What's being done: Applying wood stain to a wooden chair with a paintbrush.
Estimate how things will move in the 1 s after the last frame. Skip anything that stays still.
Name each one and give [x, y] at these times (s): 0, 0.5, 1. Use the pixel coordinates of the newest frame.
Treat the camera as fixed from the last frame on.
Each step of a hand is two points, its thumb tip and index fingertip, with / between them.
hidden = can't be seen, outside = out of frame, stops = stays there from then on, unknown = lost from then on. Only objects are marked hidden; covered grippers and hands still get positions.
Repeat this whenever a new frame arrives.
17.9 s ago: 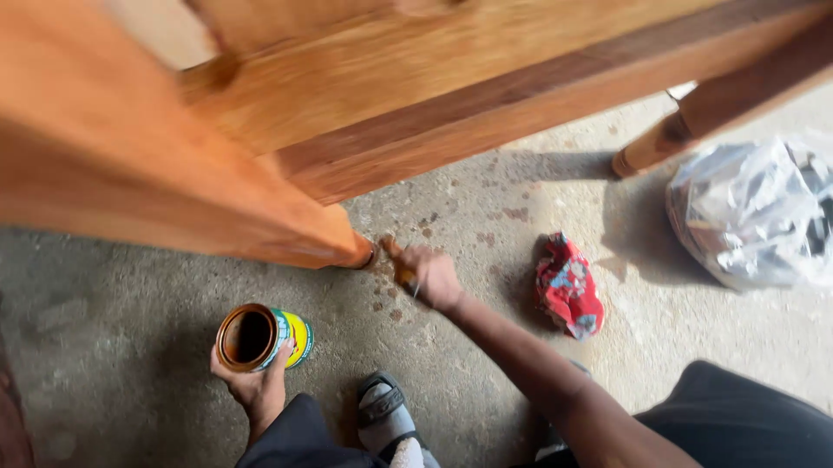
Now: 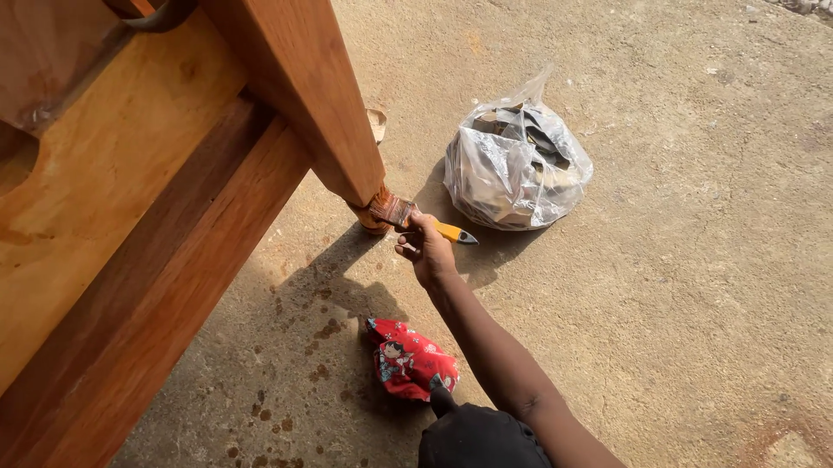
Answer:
paintbrush with yellow handle: [424, 222] [414, 232] [369, 367]
right hand: [419, 217]/[416, 221] [406, 226]/[405, 233] [348, 376]/[363, 361]

